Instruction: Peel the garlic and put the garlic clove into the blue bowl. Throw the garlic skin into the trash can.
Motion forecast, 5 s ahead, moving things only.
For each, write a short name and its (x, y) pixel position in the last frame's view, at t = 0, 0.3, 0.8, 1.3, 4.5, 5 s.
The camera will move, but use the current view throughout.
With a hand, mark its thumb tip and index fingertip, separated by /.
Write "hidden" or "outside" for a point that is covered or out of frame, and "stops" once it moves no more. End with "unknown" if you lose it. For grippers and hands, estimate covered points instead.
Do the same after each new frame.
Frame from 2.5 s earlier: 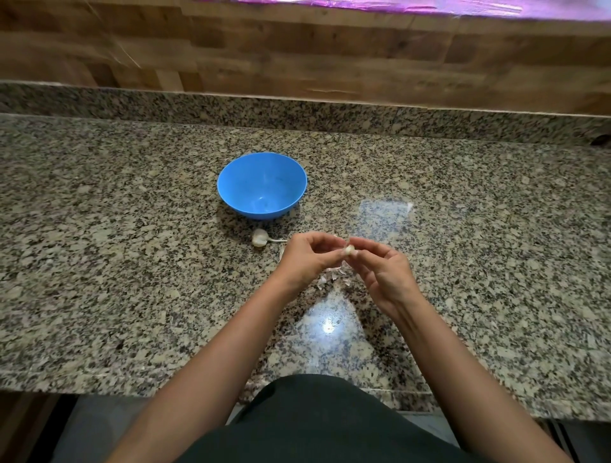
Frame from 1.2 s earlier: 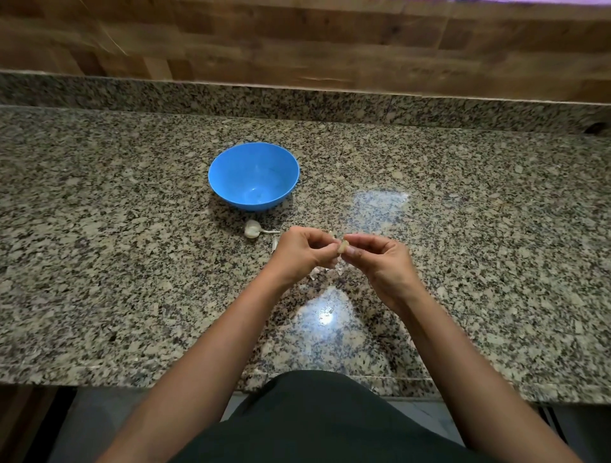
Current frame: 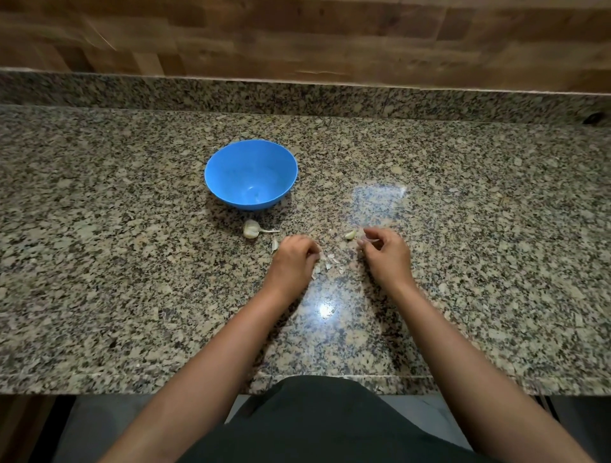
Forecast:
bunch of garlic skins: (330, 262) (325, 261) (323, 275) (372, 269) hidden hidden
left hand: (317, 252)/(317, 250) (311, 249)/(313, 229) (322, 272)/(304, 234) (365, 305)/(348, 253) outside outside
right hand: (360, 243)/(363, 230) (317, 282)/(334, 248) (328, 286)/(323, 276) (376, 269)/(370, 260) outside outside

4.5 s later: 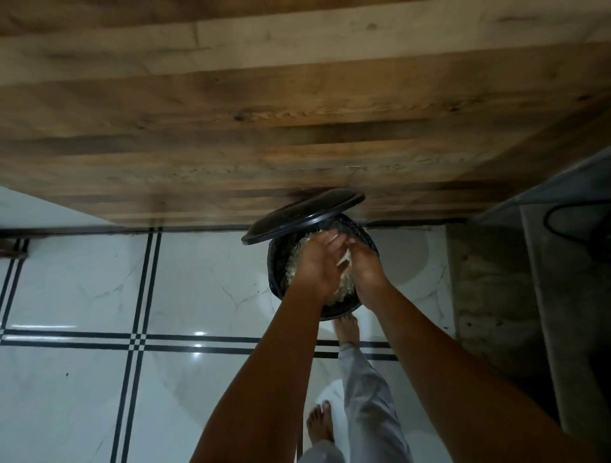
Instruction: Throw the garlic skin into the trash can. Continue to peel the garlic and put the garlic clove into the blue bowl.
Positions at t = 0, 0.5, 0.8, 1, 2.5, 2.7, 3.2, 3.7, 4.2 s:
left hand: (332, 234)/(341, 236) outside unknown
right hand: (345, 239)/(334, 242) outside unknown

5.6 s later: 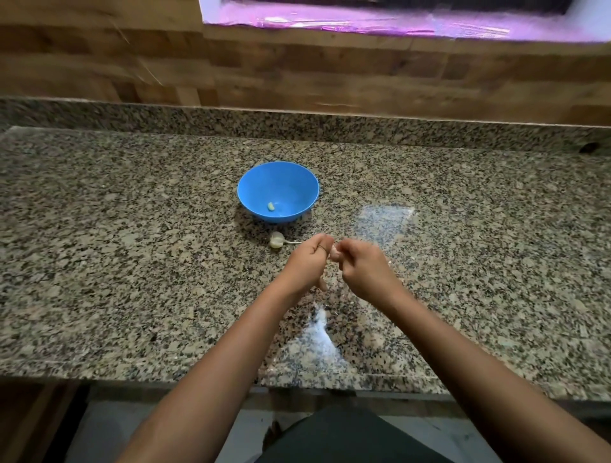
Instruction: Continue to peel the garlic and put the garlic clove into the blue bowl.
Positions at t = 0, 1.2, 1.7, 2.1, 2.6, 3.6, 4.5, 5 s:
garlic clove: (334, 249) (319, 260) (328, 268) (332, 270) (333, 272) (335, 262) (343, 262) (341, 268)
left hand: (332, 235)/(340, 247) (317, 260)/(319, 257) (324, 271)/(327, 263) (334, 272)/(335, 268) (323, 271)/(329, 266) (332, 263)/(332, 263) (326, 257)/(327, 259) (338, 268)/(340, 266)
right hand: (339, 254)/(335, 263) (345, 281)/(337, 282) (328, 276)/(329, 267) (331, 268)/(331, 272) (336, 275)/(331, 278) (337, 265)/(336, 260) (346, 266)/(339, 256) (345, 268)/(339, 262)

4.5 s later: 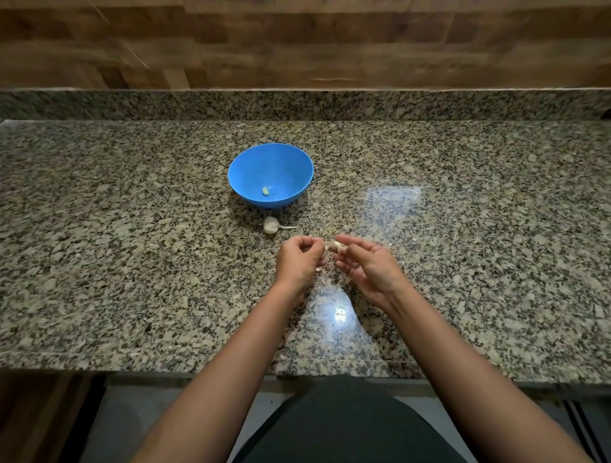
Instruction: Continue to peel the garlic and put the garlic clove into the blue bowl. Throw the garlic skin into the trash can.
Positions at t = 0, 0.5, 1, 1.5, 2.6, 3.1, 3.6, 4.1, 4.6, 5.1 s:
garlic clove: (338, 246) (337, 252) (337, 249) (338, 248) (340, 242) (362, 227) stops
bunch of garlic skins: (322, 273) (322, 273) (322, 273) (322, 273) (322, 273) (322, 270) (322, 267) (346, 264) (370, 261) (272, 282)
left hand: (322, 241)/(323, 243) (334, 252)/(336, 250) (334, 245)/(331, 245) (321, 251)/(318, 249) (329, 245)/(331, 248) (321, 246)/(325, 240) (297, 247)/(299, 232) (342, 297)/(308, 243) (326, 268)/(332, 258) (267, 283)/(263, 274)
right hand: (342, 250)/(334, 240) (341, 252)/(335, 246) (336, 248)/(336, 244) (340, 252)/(338, 243) (343, 246)/(338, 239) (365, 226)/(362, 223) (306, 293)/(328, 243) (353, 284)/(347, 269) (372, 262)/(366, 253) (285, 278)/(279, 271)

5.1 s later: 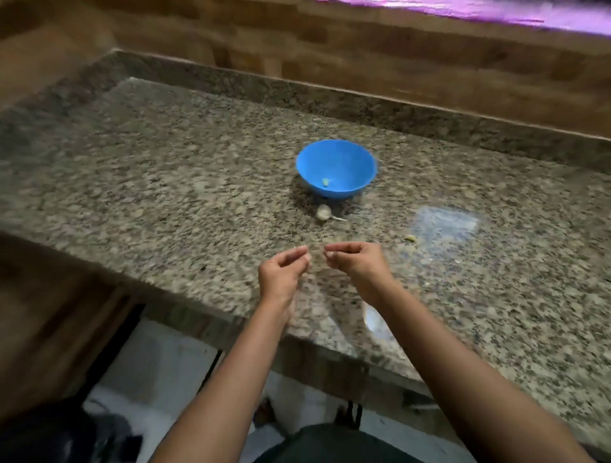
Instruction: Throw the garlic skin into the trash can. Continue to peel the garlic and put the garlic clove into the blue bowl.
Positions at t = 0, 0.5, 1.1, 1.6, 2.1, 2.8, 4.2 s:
garlic clove: (411, 238) hidden hidden hidden hidden hidden (374, 201)
bunch of garlic skins: (319, 254) outside outside hidden hidden hidden hidden
left hand: (309, 260)/(308, 251) outside outside outside outside outside/(15, 242) (350, 195)/(359, 195)
right hand: (326, 259)/(323, 252) (2, 357)/outside outside outside outside (49, 234)/(52, 232) (374, 195)/(373, 196)

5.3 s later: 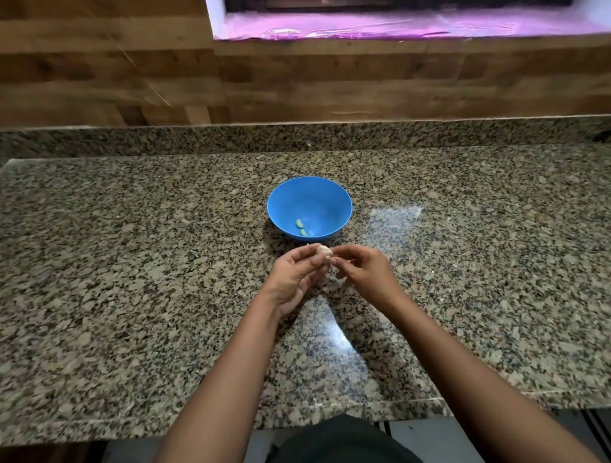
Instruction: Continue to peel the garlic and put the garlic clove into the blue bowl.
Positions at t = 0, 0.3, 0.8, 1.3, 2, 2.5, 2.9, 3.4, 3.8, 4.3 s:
garlic bulb with stem: (325, 254) (325, 257) (323, 256) (322, 262) (329, 268) (326, 266) (323, 267) (325, 268) (309, 268) hidden
garlic clove: hidden hidden hidden hidden hidden hidden hidden hidden (303, 274) (320, 276)
left hand: (324, 257)/(326, 249) (322, 254)/(325, 248) (325, 251)/(329, 246) (320, 260)/(319, 255) (331, 266)/(329, 255) (327, 266)/(328, 255) (325, 267)/(324, 259) (324, 270)/(319, 259) (303, 277)/(306, 270) (317, 278)/(321, 269)
right hand: (330, 259)/(327, 251) (328, 255)/(325, 243) (320, 253)/(322, 242) (323, 259)/(321, 257) (332, 267)/(328, 263) (325, 267)/(324, 259) (320, 267)/(322, 262) (320, 267)/(320, 260) (321, 275)/(320, 264) (319, 283)/(319, 279)

